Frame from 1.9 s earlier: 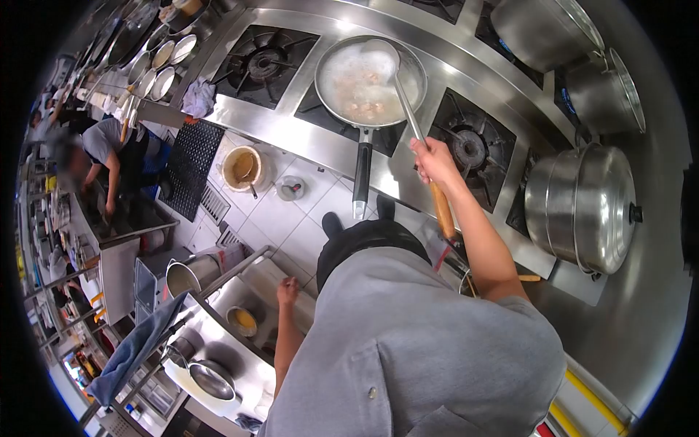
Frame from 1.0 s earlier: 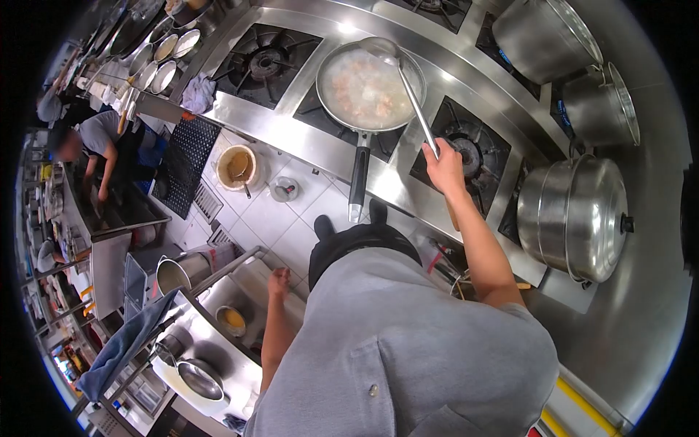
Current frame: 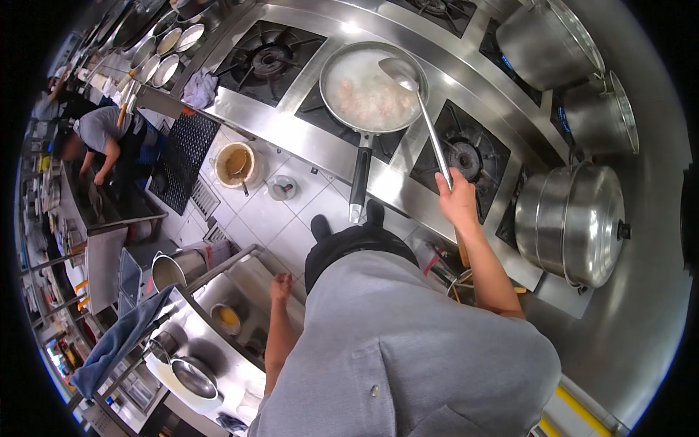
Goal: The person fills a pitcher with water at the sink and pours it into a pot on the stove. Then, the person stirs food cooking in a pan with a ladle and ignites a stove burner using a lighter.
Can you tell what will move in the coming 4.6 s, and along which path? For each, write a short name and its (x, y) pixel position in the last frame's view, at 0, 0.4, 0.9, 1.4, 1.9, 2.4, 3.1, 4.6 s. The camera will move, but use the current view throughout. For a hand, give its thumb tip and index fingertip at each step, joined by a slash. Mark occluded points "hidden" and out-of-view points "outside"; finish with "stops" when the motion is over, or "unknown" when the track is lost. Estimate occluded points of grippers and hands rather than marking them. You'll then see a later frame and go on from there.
long steel ladle with wooden handle: (437, 151) (429, 163) (407, 166) (419, 159) (420, 162) (401, 161) (456, 347) (455, 327)
left hand: (288, 273)/(289, 276) (288, 270)/(288, 272) (290, 275)/(288, 277) (318, 207)/(330, 208) (368, 176)/(373, 193) (375, 179)/(383, 196) (259, 298)/(254, 287) (233, 299)/(227, 290)
right hand: (441, 174)/(446, 175) (426, 179)/(427, 190) (411, 191)/(415, 200) (402, 185)/(406, 189) (406, 193)/(411, 198) (398, 190)/(403, 196) (433, 350)/(431, 353) (397, 284)/(404, 279)

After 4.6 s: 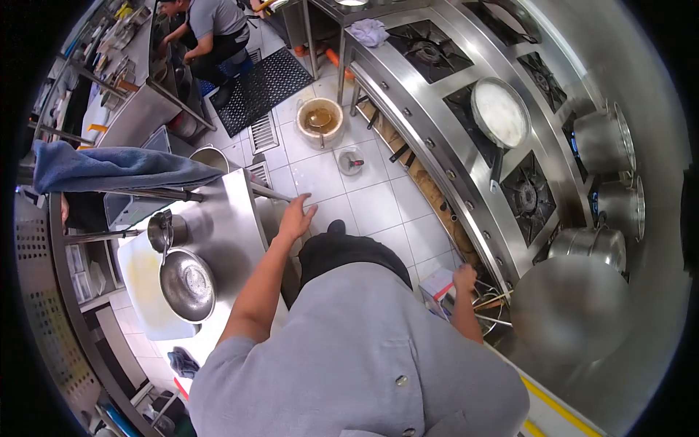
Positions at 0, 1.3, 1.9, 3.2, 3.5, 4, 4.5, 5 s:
left hand: (316, 209)/(310, 199) (254, 199)/(249, 206) (252, 206)/(249, 212) (268, 240)/(254, 236) (287, 261)/(273, 257) (314, 320)/(301, 305) (313, 324)/(300, 310) (311, 325)/(300, 312)
right hand: (457, 269)/(462, 268) (377, 125)/(379, 126) (382, 168)/(385, 168) (394, 199)/(394, 198) (424, 231)/(424, 231) (449, 280)/(450, 280) (437, 276)/(437, 274) (437, 283)/(437, 281)

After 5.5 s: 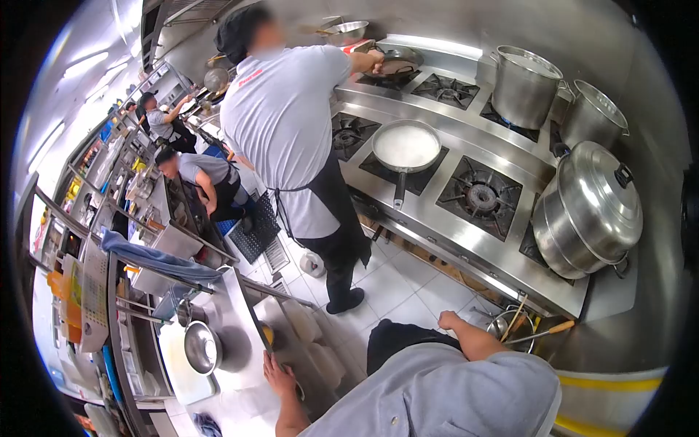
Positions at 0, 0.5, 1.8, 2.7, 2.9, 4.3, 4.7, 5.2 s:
left hand: (286, 368)/(273, 355) (285, 367)/(269, 353) (283, 376)/(274, 371) outside outside outside outside outside
right hand: (438, 321)/(440, 321) (438, 323)/(440, 323) (388, 345)/(390, 342) outside outside (316, 418)/(290, 420) (314, 420)/(287, 420) (314, 424)/(288, 425)

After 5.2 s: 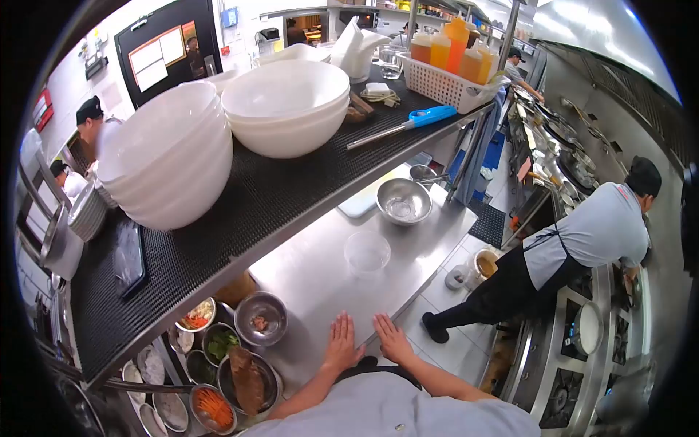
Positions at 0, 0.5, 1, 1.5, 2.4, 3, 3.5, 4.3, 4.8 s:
left hand: (363, 345)/(349, 316) (363, 349)/(347, 323) (358, 347)/(343, 324) (361, 354)/(352, 326) (388, 327)/(391, 307) (400, 311)/(395, 294) (433, 282)/(418, 282) (463, 271)/(457, 268) (513, 272)/(509, 272)
right hand: (383, 340)/(377, 317) (382, 342)/(371, 320) (381, 343)/(369, 320) (380, 344)/(378, 319) (433, 368)/(436, 364) (436, 329)/(434, 331) (480, 322)/(482, 324) (583, 340)/(578, 330) (485, 362)/(476, 369)

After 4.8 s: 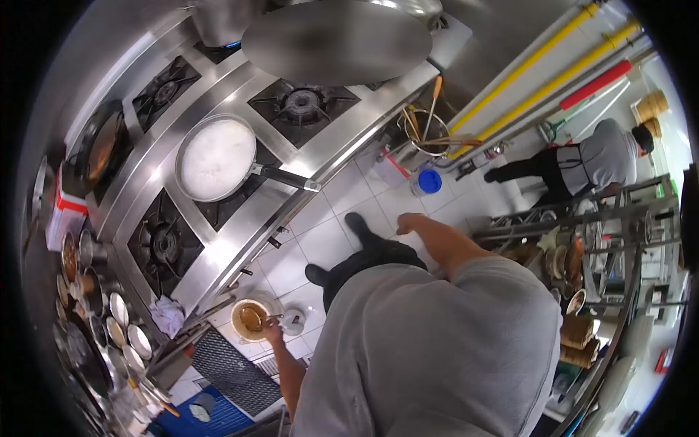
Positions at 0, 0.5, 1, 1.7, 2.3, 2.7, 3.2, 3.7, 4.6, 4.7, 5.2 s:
long steel ladle with wooden handle: (442, 142) (442, 142) (446, 149) (467, 141) (449, 172) (312, 137) (285, 150) (264, 169) (259, 168) (259, 171) (266, 163)
left hand: (274, 315)/(277, 317) (313, 294)/(313, 298) (371, 280)/(364, 287) (369, 272)/(363, 280) (268, 183)/(296, 168) (271, 193)/(287, 192) (272, 238)/(281, 233) (267, 220)/(274, 216) (248, 265)/(254, 261) (250, 266)/(255, 263) (269, 254)/(270, 253)
right hand: (397, 232)/(404, 228) (451, 148)/(453, 144) (455, 154)/(462, 153) (485, 148)/(485, 149) (440, 209)/(445, 203) (326, 158)/(330, 158) (287, 161)/(295, 163) (269, 178)/(272, 183) (259, 173)/(263, 178) (260, 177)/(264, 181) (279, 174)/(281, 169)

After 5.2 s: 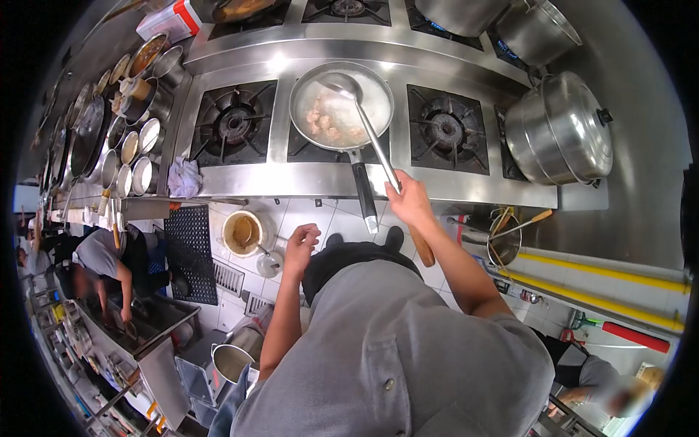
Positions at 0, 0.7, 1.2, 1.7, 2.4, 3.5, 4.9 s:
long steel ladle with wooden handle: (382, 158) (383, 180) (380, 167) (386, 176) (484, 281) hidden hidden
blue long-neck lighter: hidden hidden hidden hidden hidden outside (240, 37)
left hand: (315, 229)/(315, 227) (327, 232)/(329, 229) (349, 217)/(360, 222) (370, 202)/(374, 215) (323, 258)/(321, 256) outside (292, 192)/(289, 187)
right hand: (387, 185)/(392, 180) (384, 192)/(386, 202) (386, 198)/(391, 188) (389, 200)/(395, 199) (474, 291)/(474, 290) (421, 259)/(411, 250) (246, 43)/(252, 35)

